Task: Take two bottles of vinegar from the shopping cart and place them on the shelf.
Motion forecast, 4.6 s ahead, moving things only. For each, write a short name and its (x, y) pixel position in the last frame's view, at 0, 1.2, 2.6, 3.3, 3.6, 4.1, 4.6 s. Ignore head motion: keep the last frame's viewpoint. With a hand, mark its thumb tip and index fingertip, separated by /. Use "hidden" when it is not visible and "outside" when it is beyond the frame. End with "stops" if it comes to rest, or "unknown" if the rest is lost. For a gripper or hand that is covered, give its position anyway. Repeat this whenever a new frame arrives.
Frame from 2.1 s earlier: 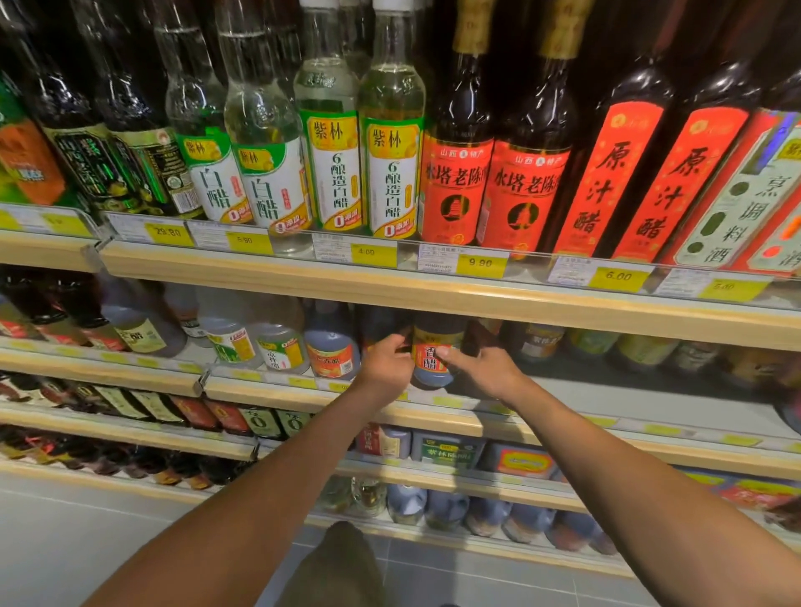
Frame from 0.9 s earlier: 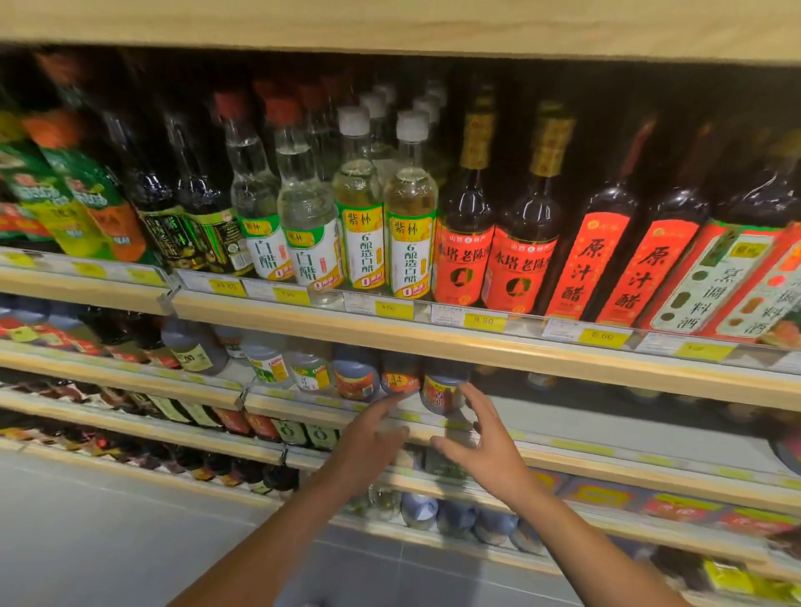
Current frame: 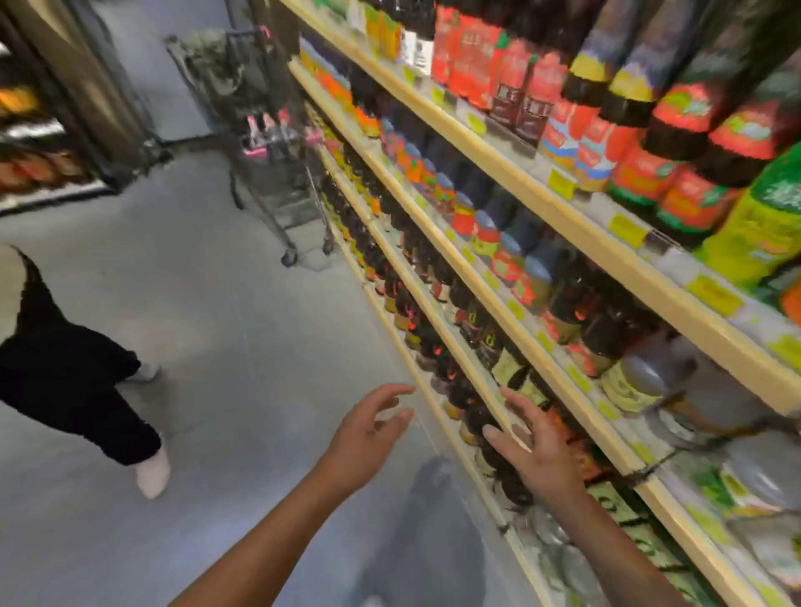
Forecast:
vinegar jug with brown label: hidden (262, 152) (262, 152) (262, 152) (262, 152) (262, 153) (250, 111)
left hand: (409, 409)/(417, 391) (225, 171)/(225, 168) (222, 86)/(224, 82) (240, 119)/(242, 119) (243, 126)/(244, 126) (240, 121)/(242, 119) (231, 78)/(237, 92)
right hand: (482, 428)/(494, 390) (287, 164)/(286, 150) (251, 83)/(253, 81) (257, 126)/(262, 129) (249, 131)/(258, 133) (258, 132)/(261, 136) (240, 78)/(245, 84)

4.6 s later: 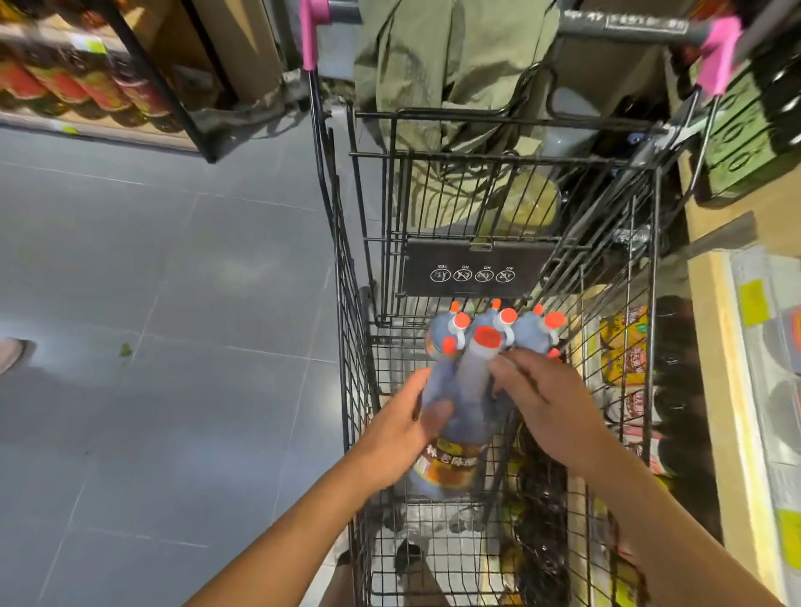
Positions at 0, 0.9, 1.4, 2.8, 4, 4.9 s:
vinegar jug with brown label: (458, 419) (359, 402) (359, 401) (355, 397) (374, 388) hidden
vinegar jug with red and gold label: (448, 329) (444, 339) (448, 434) (467, 456) (642, 487) hidden
left hand: (458, 393)/(454, 369) (357, 372)/(362, 372) (365, 371)/(366, 372) (354, 380)/(363, 375) (326, 480)/(380, 414) unknown
right hand: (494, 359)/(499, 389) (436, 346)/(429, 344) (448, 449)/(452, 466) (442, 471)/(468, 443) outside/(660, 466) unknown

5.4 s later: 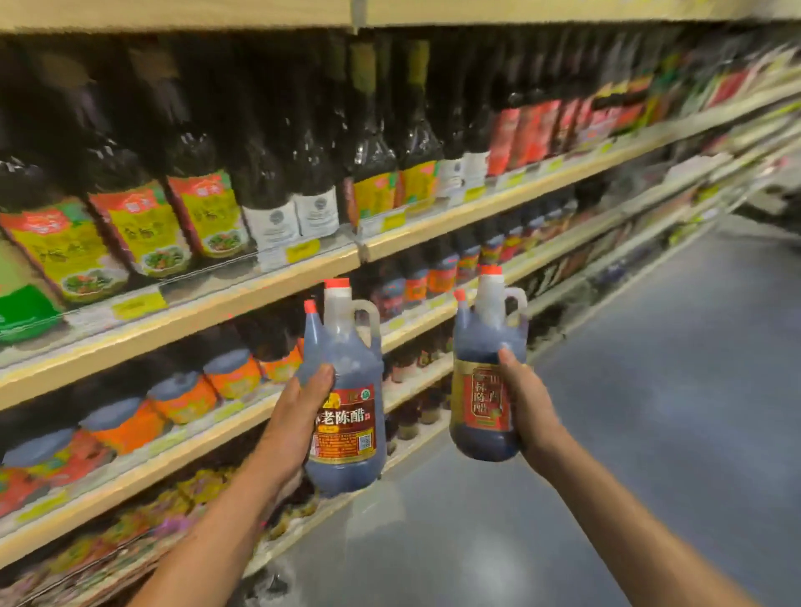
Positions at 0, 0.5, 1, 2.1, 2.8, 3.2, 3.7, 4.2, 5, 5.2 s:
vinegar jug with brown label: (343, 400) (644, 362) (725, 307) outside outside outside (783, 152) (768, 146) (764, 157) (757, 161)
vinegar jug with red and gold label: (488, 375) outside outside outside outside outside outside outside outside outside
left hand: (341, 367)/(351, 355) (677, 335)/(630, 330) (763, 279)/(715, 291) outside outside outside (779, 133)/(774, 148) (756, 133)/(767, 141) (766, 139)/(744, 156) (754, 146)/(742, 156)
right hand: (490, 351)/(474, 350) outside/(752, 373) outside outside outside outside outside (790, 128)/(764, 148) (771, 140)/(741, 158) (760, 148)/(738, 160)

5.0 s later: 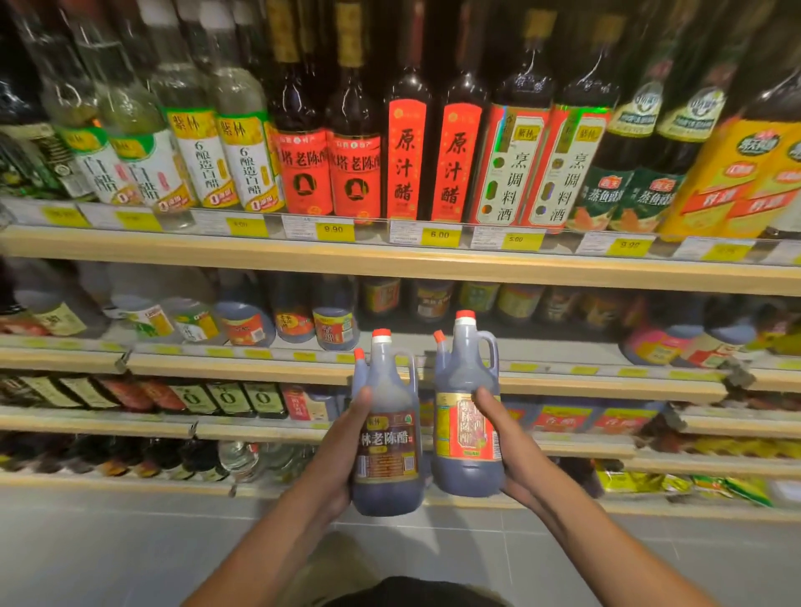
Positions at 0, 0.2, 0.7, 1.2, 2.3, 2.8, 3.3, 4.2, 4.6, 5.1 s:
vinegar jug with brown label: (387, 434) (379, 429) (346, 425) (299, 402) (389, 397) (440, 410) (445, 369) (439, 326) stops
vinegar jug with red and gold label: (467, 417) (460, 414) (425, 362) (381, 314) stops
left hand: (381, 383)/(401, 395) (366, 383)/(392, 390) (329, 381)/(356, 383) (283, 363)/(301, 355) (376, 353)/(395, 361) (428, 360)/(448, 374) (418, 332)/(443, 353) (412, 353)/(421, 308) (420, 340)/(410, 320) (387, 371)/(383, 342)
right hand: (463, 396)/(446, 398) (453, 402)/(442, 399) (413, 356)/(416, 354) (380, 304)/(391, 315) (426, 371)/(423, 370) (443, 402)/(441, 396) (437, 368)/(442, 360) (431, 343)/(438, 337) (444, 343)/(456, 324) (439, 380)/(455, 335)

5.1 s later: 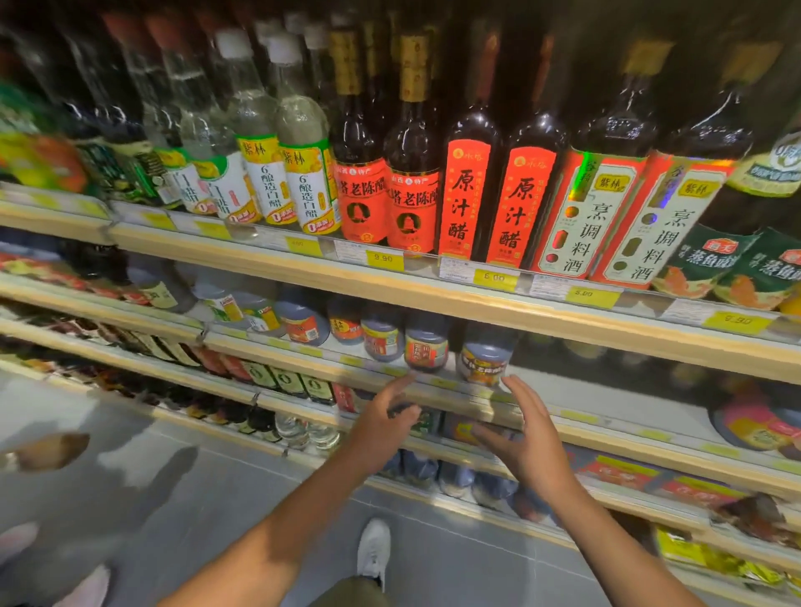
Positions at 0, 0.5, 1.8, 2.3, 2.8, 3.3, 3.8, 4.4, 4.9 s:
left hand: (419, 405)/(420, 374) (297, 420)/(302, 395) outside outside outside outside outside outside outside
right hand: (472, 427)/(500, 377) (353, 424)/(365, 377) (157, 606)/(141, 564) outside outside outside outside outside outside

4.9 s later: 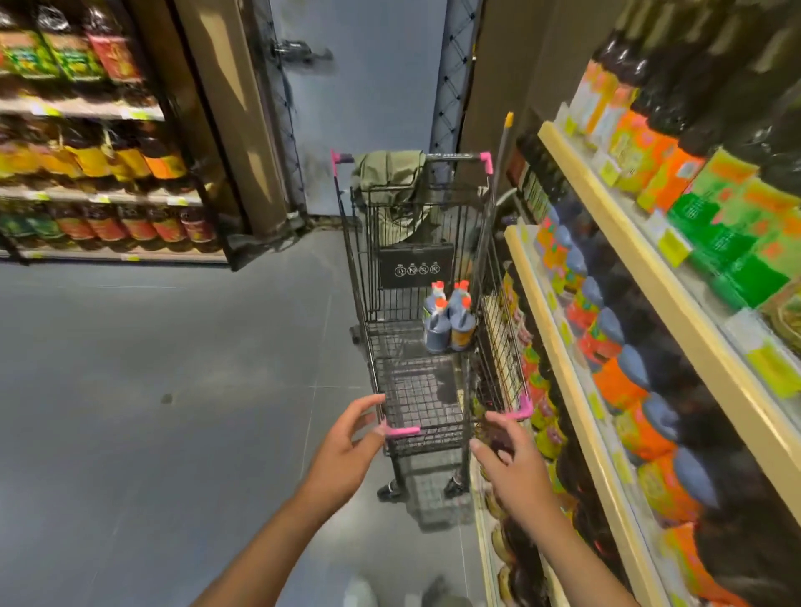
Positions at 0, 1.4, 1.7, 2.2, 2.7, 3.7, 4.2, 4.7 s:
vinegar jug with pale yellow label: (437, 328) (437, 328) (429, 323) (405, 308) (410, 319) (407, 321) (400, 315) (386, 272)
vinegar jug with green label: (434, 300) (434, 300) (434, 300) (434, 300) (431, 299) (437, 361) (440, 348) (455, 298)
left hand: (382, 427)/(388, 401) (389, 311)/(399, 306) (401, 313)/(404, 306) (411, 310)/(397, 289) (412, 310)/(399, 288) (413, 310)/(402, 287) (409, 303)/(398, 292) (397, 233)/(394, 254)
right hand: (471, 442)/(479, 414) (426, 312)/(427, 318) (433, 299)/(434, 310) (416, 254)/(414, 266) (430, 301)/(429, 298) (431, 360)/(444, 349) (423, 345)/(435, 341) (444, 270)/(452, 290)

